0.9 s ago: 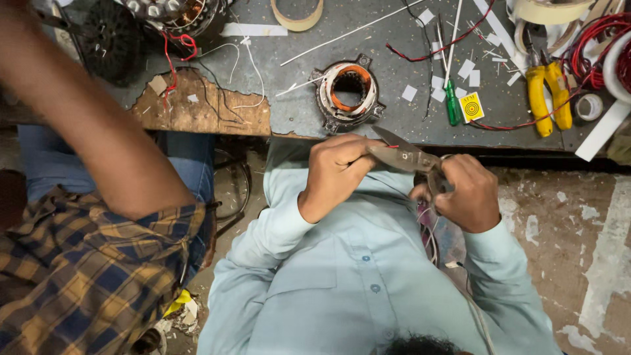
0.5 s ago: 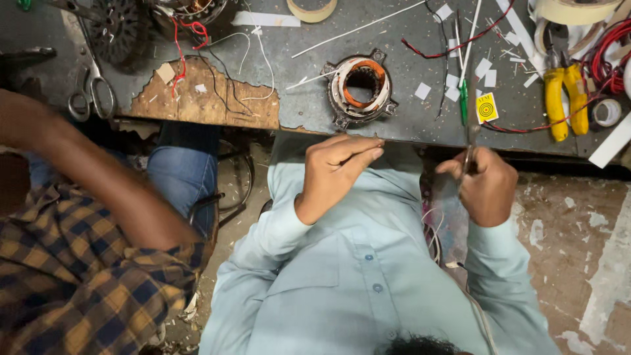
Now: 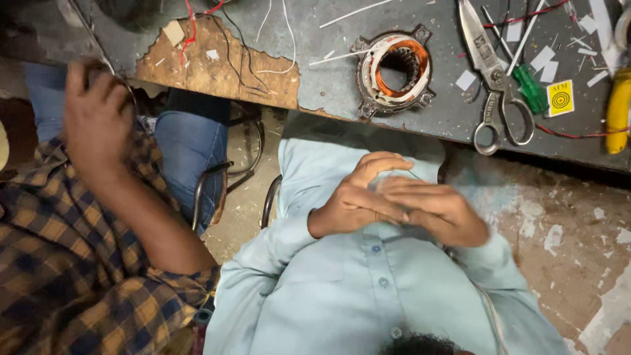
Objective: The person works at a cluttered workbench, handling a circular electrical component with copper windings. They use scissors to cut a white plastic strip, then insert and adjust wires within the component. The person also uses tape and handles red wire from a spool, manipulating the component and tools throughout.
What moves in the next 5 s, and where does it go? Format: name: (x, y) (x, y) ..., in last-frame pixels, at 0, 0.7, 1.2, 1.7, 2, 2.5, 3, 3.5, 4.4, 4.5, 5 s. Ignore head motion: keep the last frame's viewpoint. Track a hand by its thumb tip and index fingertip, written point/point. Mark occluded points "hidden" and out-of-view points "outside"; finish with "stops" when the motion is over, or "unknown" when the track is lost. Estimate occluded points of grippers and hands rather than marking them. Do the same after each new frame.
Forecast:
short red wire: hidden (415, 135) (424, 138) (413, 127) (431, 139) (396, 129) (372, 121) (368, 120) (371, 124) (367, 119) (367, 114)
left hand: (395, 224)/(402, 213) (370, 149)/(371, 145) (318, 107)/(320, 93) (357, 134)/(350, 111) (293, 103)/(302, 92) (374, 135)/(365, 122) (363, 132)/(367, 122) (358, 122)/(368, 123) (363, 130)/(363, 124) (360, 127)/(360, 121) (363, 122)/(363, 117)
right hand: (416, 204)/(404, 190) (433, 122)/(426, 117) (432, 141)/(434, 132) (420, 134)/(419, 126) (438, 137)/(438, 135) (407, 129)/(405, 124) (379, 121)/(377, 115) stops

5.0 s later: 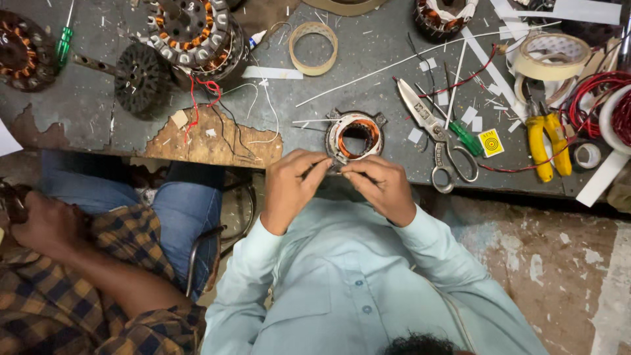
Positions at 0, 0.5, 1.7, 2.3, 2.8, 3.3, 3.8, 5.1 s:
large metal scissors: (438, 133) (438, 133) (438, 133) (438, 133) (438, 133) (438, 133) (438, 133) (443, 191)
right hand: (350, 177)/(347, 169) (351, 175)/(348, 168) (349, 172)/(347, 167) (349, 173)/(347, 169) (349, 172)/(347, 167) (352, 170)/(350, 166) (352, 170)/(349, 167) (414, 224)/(421, 215)

